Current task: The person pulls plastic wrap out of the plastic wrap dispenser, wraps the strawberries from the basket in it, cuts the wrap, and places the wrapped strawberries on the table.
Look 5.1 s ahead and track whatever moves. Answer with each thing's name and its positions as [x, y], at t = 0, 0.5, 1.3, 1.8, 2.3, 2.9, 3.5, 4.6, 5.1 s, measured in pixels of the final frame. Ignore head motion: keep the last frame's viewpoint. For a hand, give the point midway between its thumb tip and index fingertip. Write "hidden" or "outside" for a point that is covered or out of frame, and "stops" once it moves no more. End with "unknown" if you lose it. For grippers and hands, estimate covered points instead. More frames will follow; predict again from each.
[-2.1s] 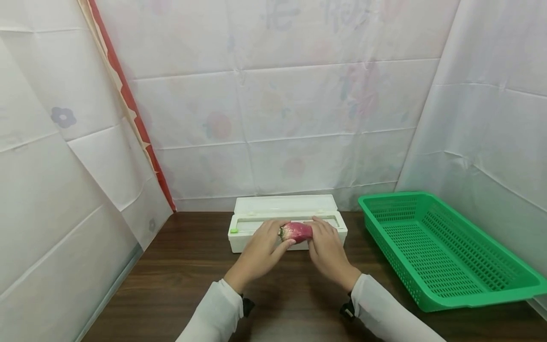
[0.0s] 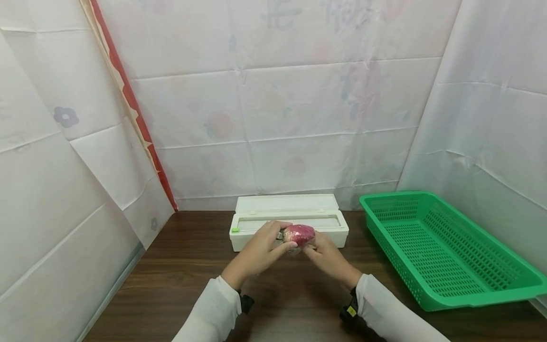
left hand: [288, 236] [290, 238] [288, 238] [286, 237] [289, 241] [290, 243] [289, 238] [276, 230] [279, 238]

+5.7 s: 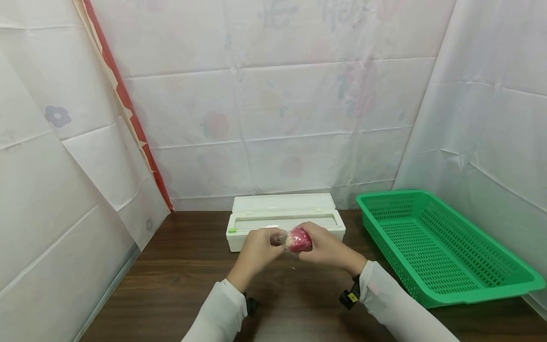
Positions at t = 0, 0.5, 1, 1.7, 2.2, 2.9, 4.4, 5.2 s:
right hand: [289, 245] [289, 239] [283, 225] [286, 227] [288, 231] [287, 234] [286, 243] [289, 247]

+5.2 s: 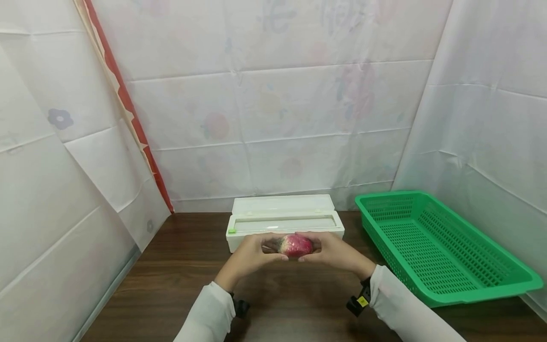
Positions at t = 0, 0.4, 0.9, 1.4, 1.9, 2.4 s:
large red strawberry in plastic wrap: [296, 246] [297, 247] [297, 245] [296, 247] [293, 262] [291, 279]
left hand: [281, 248] [278, 247] [279, 249] [281, 251] [280, 266] [278, 283]
right hand: [289, 248] [290, 249] [290, 247] [289, 249] [290, 265] [288, 282]

